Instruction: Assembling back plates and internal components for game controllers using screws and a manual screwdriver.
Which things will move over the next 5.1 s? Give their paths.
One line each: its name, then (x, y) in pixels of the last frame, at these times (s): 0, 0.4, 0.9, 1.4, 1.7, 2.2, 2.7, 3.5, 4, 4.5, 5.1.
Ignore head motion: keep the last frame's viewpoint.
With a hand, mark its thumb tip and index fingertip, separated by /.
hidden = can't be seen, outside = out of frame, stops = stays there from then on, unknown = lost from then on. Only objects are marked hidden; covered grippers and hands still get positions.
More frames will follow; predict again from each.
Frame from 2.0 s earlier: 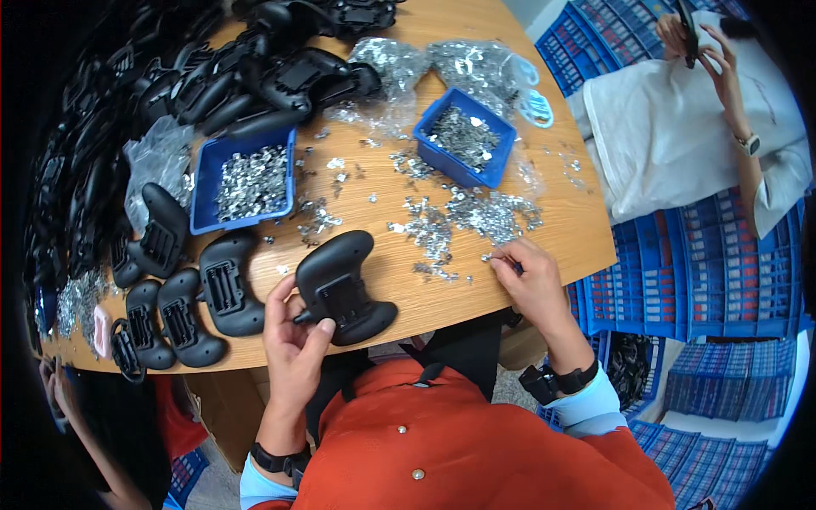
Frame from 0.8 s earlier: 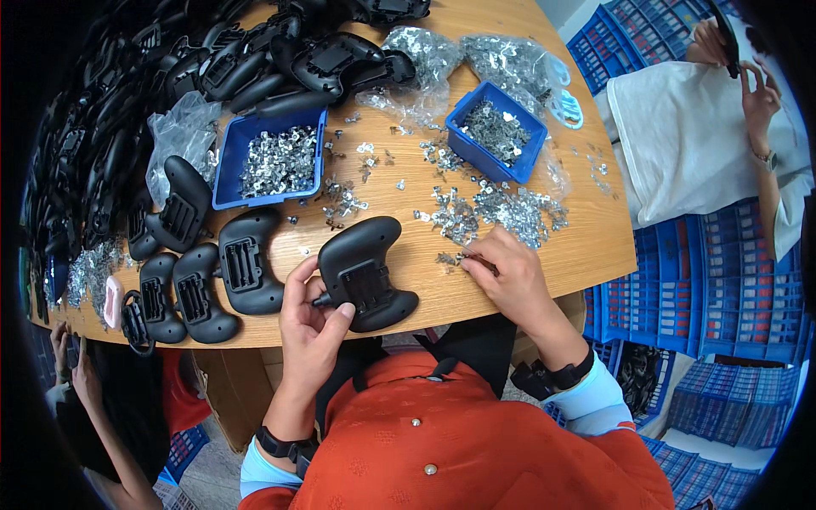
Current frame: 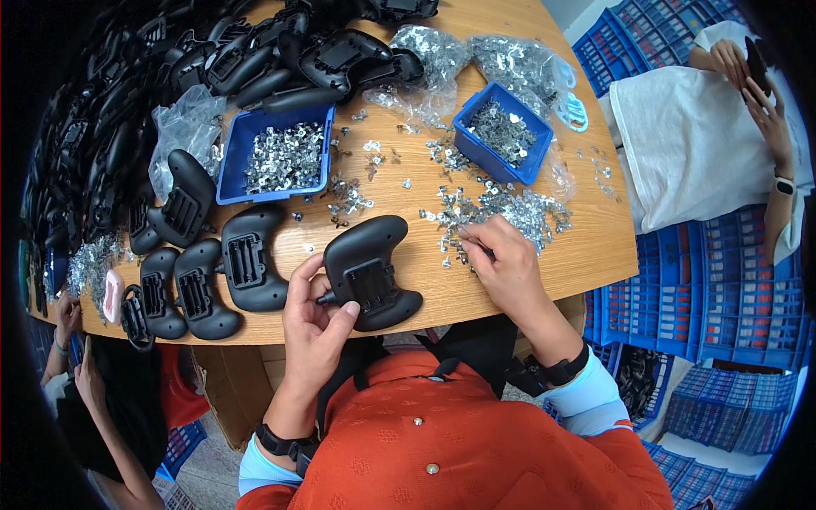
black controller back shell: (370, 277) (368, 278) (369, 276) (369, 279) (368, 272) (360, 280) (364, 274) (348, 278) (346, 279) (352, 281) (369, 276)
small screwdriver: (482, 247) (461, 241) (547, 294) (730, 426) (724, 426) hidden hidden (592, 185) (585, 205) (576, 229) (503, 271)
left hand: (354, 304)/(326, 251) (353, 308)/(327, 255) (357, 302)/(329, 249) (356, 309)/(328, 255) (352, 299)/(325, 248) (351, 308)/(324, 257) (351, 302)/(321, 251) (333, 311)/(307, 256) (331, 311)/(303, 258) (333, 315)/(308, 261) (353, 304)/(325, 253)
right hand: (467, 242)/(468, 233) (450, 245)/(452, 238) (524, 260)/(502, 288) (707, 455)/(656, 495) (704, 449)/(652, 488) (696, 372)/(669, 392) (723, 426)/(712, 418) (584, 186)/(586, 184) (573, 153)/(577, 152) (552, 223)/(557, 225) (489, 279)/(502, 278)

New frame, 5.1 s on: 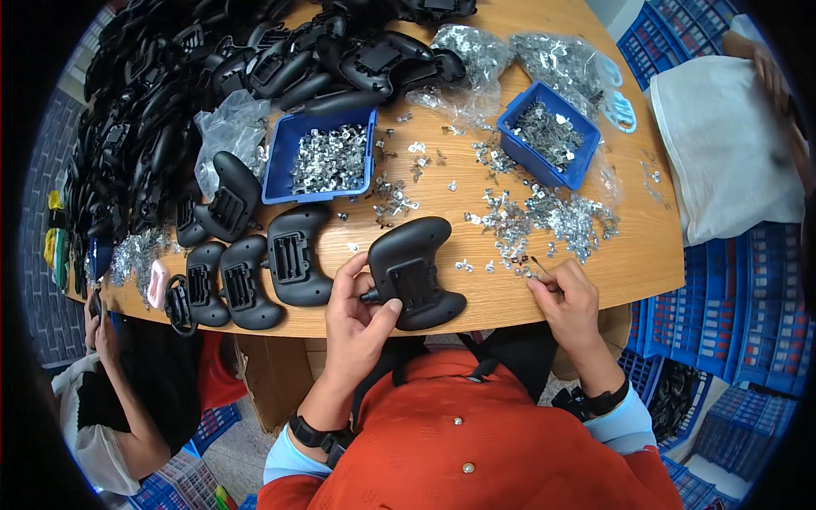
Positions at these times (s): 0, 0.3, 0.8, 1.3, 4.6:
small screwdriver: (547, 275) (555, 284) (545, 294) (546, 292) (495, 265)
left hand: (395, 301)/(369, 251) (395, 302)/(371, 250) (395, 299)/(369, 247) (395, 291)/(374, 246) (398, 292)/(386, 246)
right hand: (533, 283)/(546, 283) (534, 286)/(547, 286) (531, 302)/(539, 290) (532, 294)/(538, 287) (488, 275)/(503, 266)

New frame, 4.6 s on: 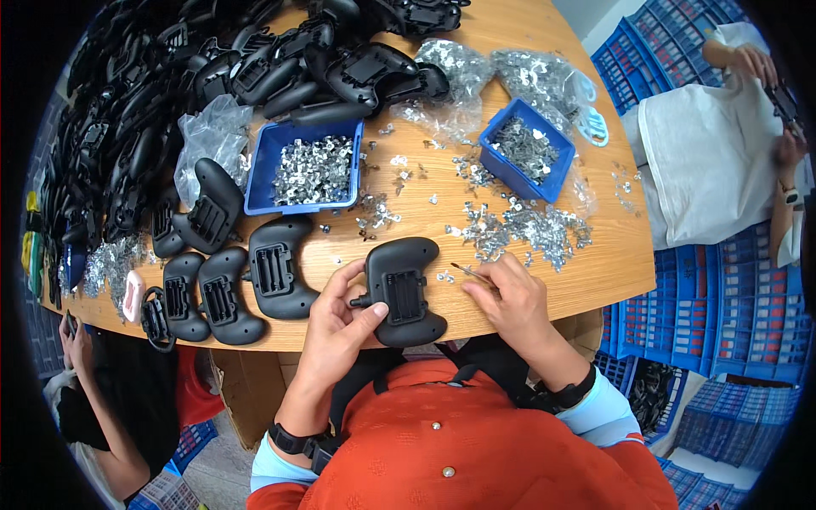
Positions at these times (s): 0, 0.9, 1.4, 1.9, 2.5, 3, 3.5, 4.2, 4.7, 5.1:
black controller back shell: (403, 293) (405, 297) (406, 297) (407, 298) (412, 296) (413, 293) (408, 300) (365, 312) (356, 318) (351, 313)
small screwdriver: (476, 277) (435, 275) (428, 275) (417, 268) (435, 270) (441, 275) (445, 248) (393, 278) (392, 271) (369, 289)
left hand: (383, 304)/(369, 259) (385, 297)/(381, 263) (388, 300)/(384, 263) (388, 304)/(383, 265) (394, 297)/(386, 257) (395, 296)/(388, 257) (386, 306)/(386, 265) (353, 291)/(376, 284) (329, 283)/(376, 291) (329, 290)/(368, 287)
right hand: (469, 286)/(484, 277) (424, 282)/(422, 272) (422, 283)/(424, 271) (423, 287)/(424, 273) (423, 286)/(432, 271) (432, 283)/(433, 270) (440, 270)/(428, 275) (395, 291)/(388, 284) (391, 297)/(397, 244) (380, 293)/(392, 249)

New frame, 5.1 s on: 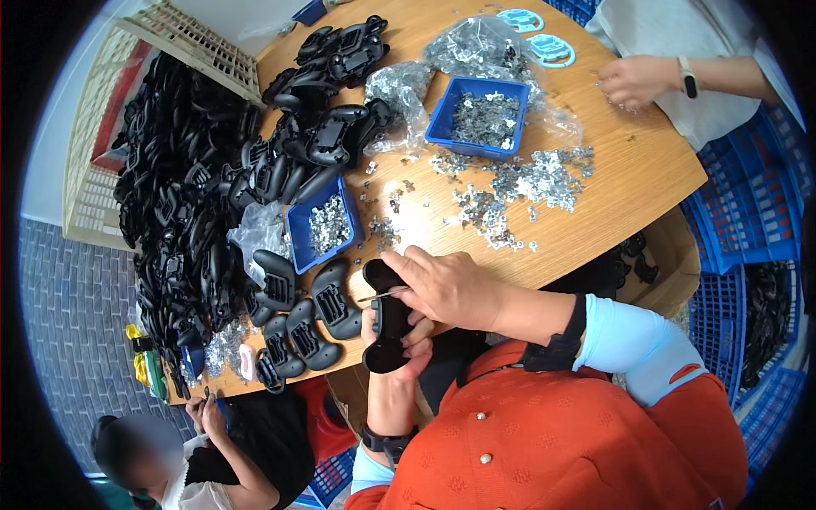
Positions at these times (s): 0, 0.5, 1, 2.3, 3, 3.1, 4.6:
black controller back shell: (386, 317) (395, 316) (406, 289) (408, 284) stops
small screwdriver: (388, 295) (479, 227) (469, 260) (439, 292) (471, 279) (471, 276) (421, 306)
small metal battery contact: hidden (457, 262) (461, 262) (424, 302) (469, 277) (469, 276) (426, 306)
left hand: (371, 306)/(400, 293) (379, 312)/(406, 286) (408, 310)/(368, 283) (413, 310)/(375, 278) (408, 316)/(372, 282) (408, 316)/(372, 282) (415, 313)/(377, 278)
right hand: (400, 295)/(393, 259) (465, 237)/(464, 222) (475, 267)/(477, 258) (436, 297)/(433, 292) (475, 279)/(475, 269) (474, 278)/(472, 268) (437, 300)/(434, 294)

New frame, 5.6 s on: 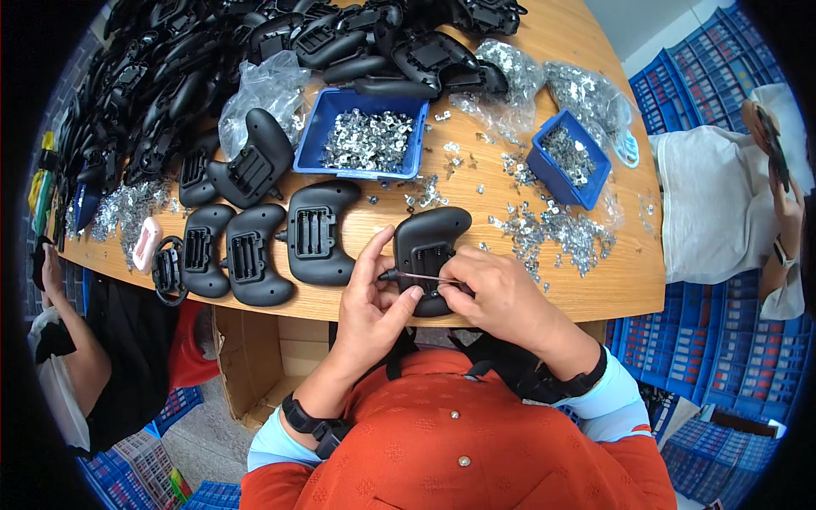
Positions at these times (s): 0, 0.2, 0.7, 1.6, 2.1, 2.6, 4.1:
small screwdriver: (437, 279) (437, 281) (447, 274) (539, 209) (517, 253) (492, 298) (455, 309)
small metal battery contact: hidden hidden hidden hidden (517, 215) (485, 284) (438, 296)
right hand: (447, 287)/(453, 281) (448, 290)/(453, 281) (451, 294)/(453, 284) (539, 223)/(543, 221) (523, 225)/(532, 226) (492, 300)/(500, 290) (448, 305)/(448, 294)

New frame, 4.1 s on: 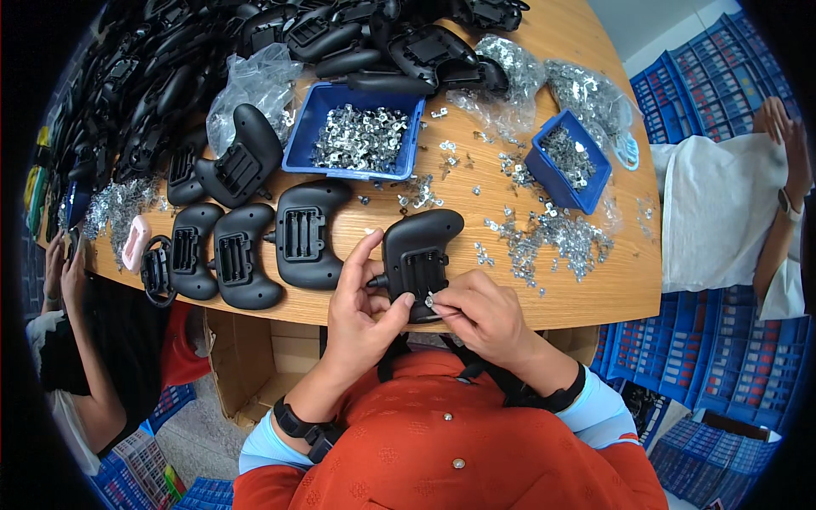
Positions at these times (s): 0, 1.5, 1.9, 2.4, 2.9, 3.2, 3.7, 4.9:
small screwdriver: (449, 315) (441, 321) (427, 323) (434, 315) (430, 283) (431, 277) (430, 276) (424, 280)
right hand: (442, 309)/(442, 299) (451, 315)/(447, 299) (444, 320)/(433, 299) (447, 309)/(442, 295) (439, 302)/(440, 292) (436, 299)/(439, 289) (444, 290)/(442, 281) (438, 294)/(439, 289)

